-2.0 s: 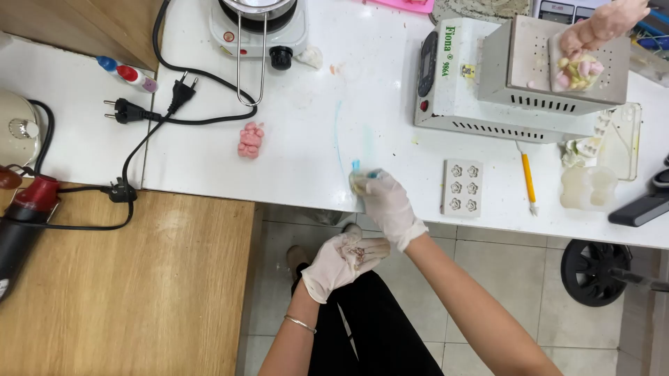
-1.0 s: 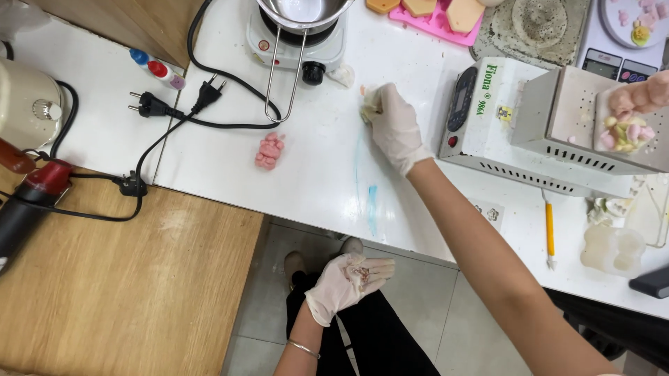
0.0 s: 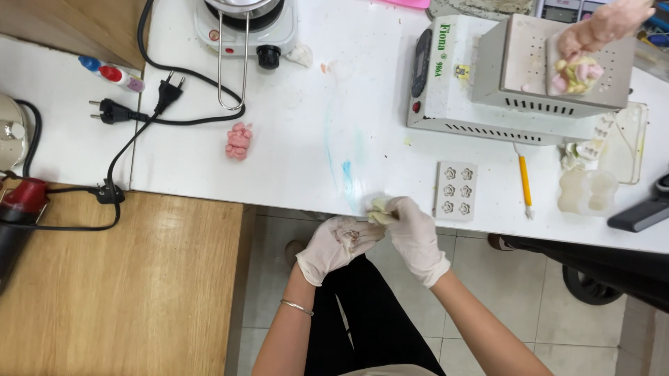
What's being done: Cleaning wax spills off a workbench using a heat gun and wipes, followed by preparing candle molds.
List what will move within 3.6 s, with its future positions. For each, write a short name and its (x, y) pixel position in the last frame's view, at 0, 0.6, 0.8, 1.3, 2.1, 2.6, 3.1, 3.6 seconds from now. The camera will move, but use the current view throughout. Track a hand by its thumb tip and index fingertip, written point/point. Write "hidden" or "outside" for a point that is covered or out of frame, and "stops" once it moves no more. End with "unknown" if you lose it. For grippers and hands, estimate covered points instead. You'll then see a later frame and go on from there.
white six-flower silicone mold: (457, 190) (457, 190) (468, 204) (462, 226) (249, 190) stops
small crumpled stained wipe: (378, 212) (322, 287) (322, 298) (342, 365) outside outside (308, 320) (321, 222)
left hand: (350, 222)/(375, 225) (333, 270)/(360, 276) (330, 280)/(358, 282) (336, 342)/(345, 353) outside outside (300, 310)/(314, 296) (313, 216)/(316, 219)
right hand: (375, 220)/(383, 217) (449, 226)/(468, 222) (462, 204)/(498, 207) (469, 223)/(486, 225) (260, 265)/(268, 244) outside/(373, 374) (372, 267)/(360, 261) (330, 194)/(326, 196)

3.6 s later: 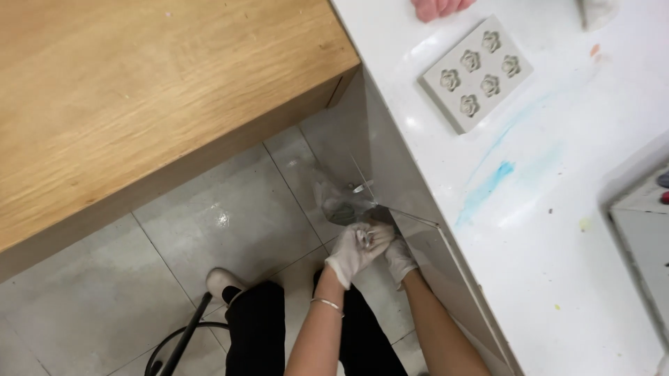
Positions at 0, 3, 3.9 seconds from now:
white six-flower silicone mold: (477, 74) (181, 47) (121, 61)
left hand: (364, 225)/(365, 231) (146, 91)/(167, 141) outside
right hand: (379, 231)/(373, 228) (403, 312)/(399, 315) (333, 287)/(323, 286)

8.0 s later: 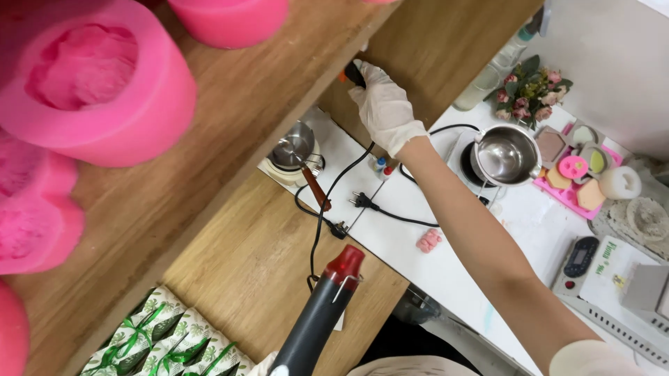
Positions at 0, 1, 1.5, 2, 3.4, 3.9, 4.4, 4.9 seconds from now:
black and red heat gun: hidden (597, 290) outside (663, 269) (591, 189) (587, 193) (592, 189) (582, 189)
right hand: (358, 91)/(362, 70) (601, 269)/(565, 247) outside outside/(658, 237) (592, 177)/(605, 168) (588, 177)/(601, 167) (589, 176)/(604, 166) (577, 179)/(599, 169)

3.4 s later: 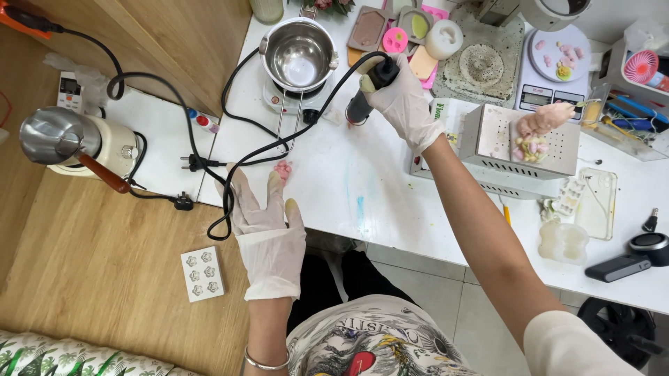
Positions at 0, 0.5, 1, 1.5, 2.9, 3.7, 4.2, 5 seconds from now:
black and red heat gun: (370, 92) (368, 97) (371, 92) (370, 92) (364, 88) (364, 94) (381, 88) (402, 98)
left hand: (290, 202)/(276, 173) (295, 203)/(279, 173) (294, 204)/(279, 175) (294, 202)/(278, 174) (291, 201)/(271, 174) (292, 204)/(272, 176) (302, 200)/(282, 170) (306, 205)/(275, 173)
right hand: (364, 79)/(373, 63) (362, 81)/(369, 65) (361, 80)/(372, 62) (359, 84)/(377, 63) (351, 83)/(367, 61) (352, 78)/(370, 57) (370, 71)/(389, 56) (397, 73)/(415, 59)

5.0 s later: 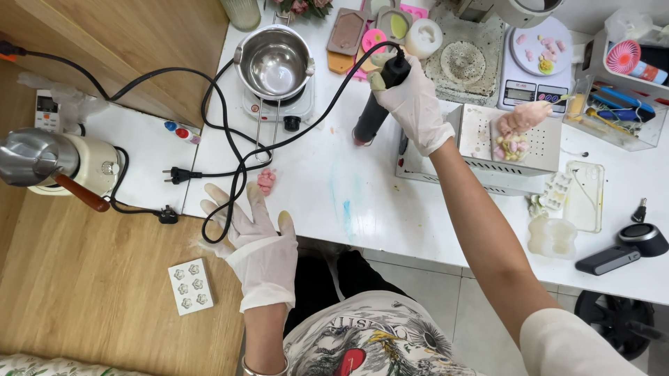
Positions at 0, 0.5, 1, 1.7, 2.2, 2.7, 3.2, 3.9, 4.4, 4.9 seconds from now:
black and red heat gun: (378, 101) (372, 165) (390, 248) (390, 256) (391, 250) (448, 223) (456, 218) (456, 217) (455, 217) (410, 137)
left hand: (284, 215)/(251, 184) (265, 224)/(219, 198) (258, 260)/(196, 241) (253, 277)/(188, 258) (256, 280)/(191, 262) (287, 266)/(238, 242) (310, 261)/(269, 233) (312, 261)/(266, 233) (314, 260)/(264, 234) (305, 254)/(246, 229)
right hand: (372, 76)/(390, 61) (367, 161)/(364, 143) (390, 257)/(401, 227) (382, 283)/(384, 248) (382, 280)/(386, 244) (443, 238)/(468, 211) (457, 225)/(484, 204) (461, 224)/(484, 201) (458, 223)/(486, 204) (416, 133)/(435, 108)

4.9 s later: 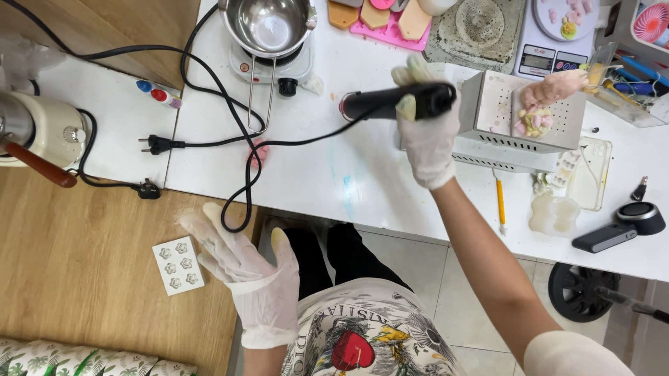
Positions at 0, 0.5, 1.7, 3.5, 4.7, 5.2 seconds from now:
black and red heat gun: (395, 102) (351, 72) (348, 91) hidden hidden hidden
left hand: (280, 234)/(211, 209) (279, 233)/(193, 215) (270, 263)/(198, 247) outside unknown
right hand: (402, 97)/(422, 69) (346, 55)/(366, 32) (337, 82)/(345, 31) unknown

